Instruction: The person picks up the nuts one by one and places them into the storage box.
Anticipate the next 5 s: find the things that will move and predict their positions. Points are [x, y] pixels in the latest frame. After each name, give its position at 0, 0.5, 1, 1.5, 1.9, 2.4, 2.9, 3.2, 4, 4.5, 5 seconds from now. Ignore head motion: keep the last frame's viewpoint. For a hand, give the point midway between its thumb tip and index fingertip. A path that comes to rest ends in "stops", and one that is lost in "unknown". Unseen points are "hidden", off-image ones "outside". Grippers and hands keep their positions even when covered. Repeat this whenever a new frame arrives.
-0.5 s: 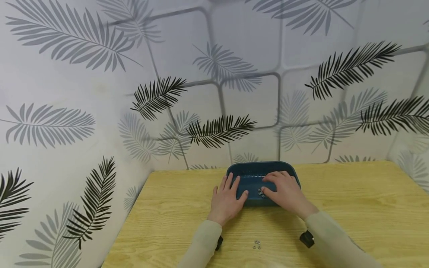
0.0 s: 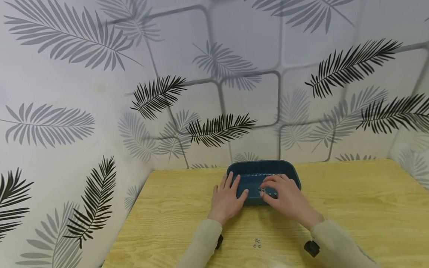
right hand: [258, 187] [255, 198] [253, 212] [252, 220] [252, 229] [254, 232] stops

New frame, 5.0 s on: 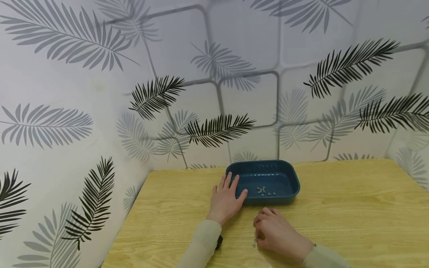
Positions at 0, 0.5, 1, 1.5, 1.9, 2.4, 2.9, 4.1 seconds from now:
small metal nut: hidden [257, 239] [261, 226] [264, 213] [265, 204] [266, 195] [264, 188] [263, 183]
right hand: [255, 233] [255, 228] [258, 218] [261, 208] [261, 200] [263, 191] [262, 184] [261, 179]

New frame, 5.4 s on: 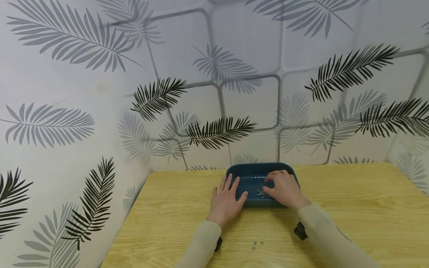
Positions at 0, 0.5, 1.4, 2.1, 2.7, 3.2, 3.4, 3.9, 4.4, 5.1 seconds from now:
right hand: [262, 182] [261, 182] [261, 192] [261, 206] [260, 217] [260, 225] [260, 227] [259, 233] stops

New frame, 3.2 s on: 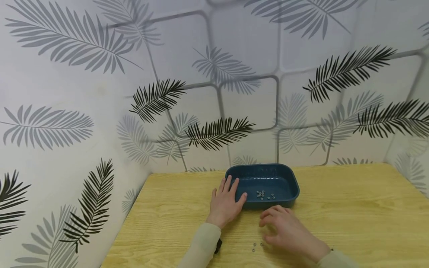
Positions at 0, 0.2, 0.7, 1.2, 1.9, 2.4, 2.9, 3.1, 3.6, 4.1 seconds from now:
small metal nut: [261, 244] [261, 244] [261, 244] hidden hidden [258, 242] [260, 240] [260, 238] [262, 231] [265, 221]
right hand: [259, 225] [258, 227] [258, 233] [257, 234] [256, 235] [257, 233] [260, 231] [260, 229] [261, 223] [263, 215]

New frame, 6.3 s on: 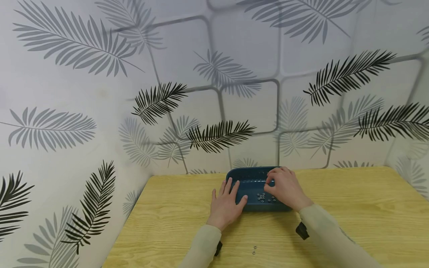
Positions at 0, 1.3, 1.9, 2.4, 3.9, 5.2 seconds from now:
right hand: [263, 183] [261, 185] [261, 188] [259, 197] [250, 223] [251, 239]

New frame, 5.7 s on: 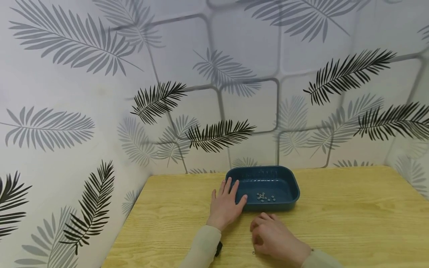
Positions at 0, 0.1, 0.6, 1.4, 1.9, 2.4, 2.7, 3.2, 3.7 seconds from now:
small metal nut: hidden hidden [253, 247] [255, 241] [259, 233] [261, 223] [263, 217] [265, 204] [263, 194]
right hand: [252, 238] [252, 238] [251, 237] [254, 232] [257, 224] [259, 215] [261, 210] [262, 199] [261, 189]

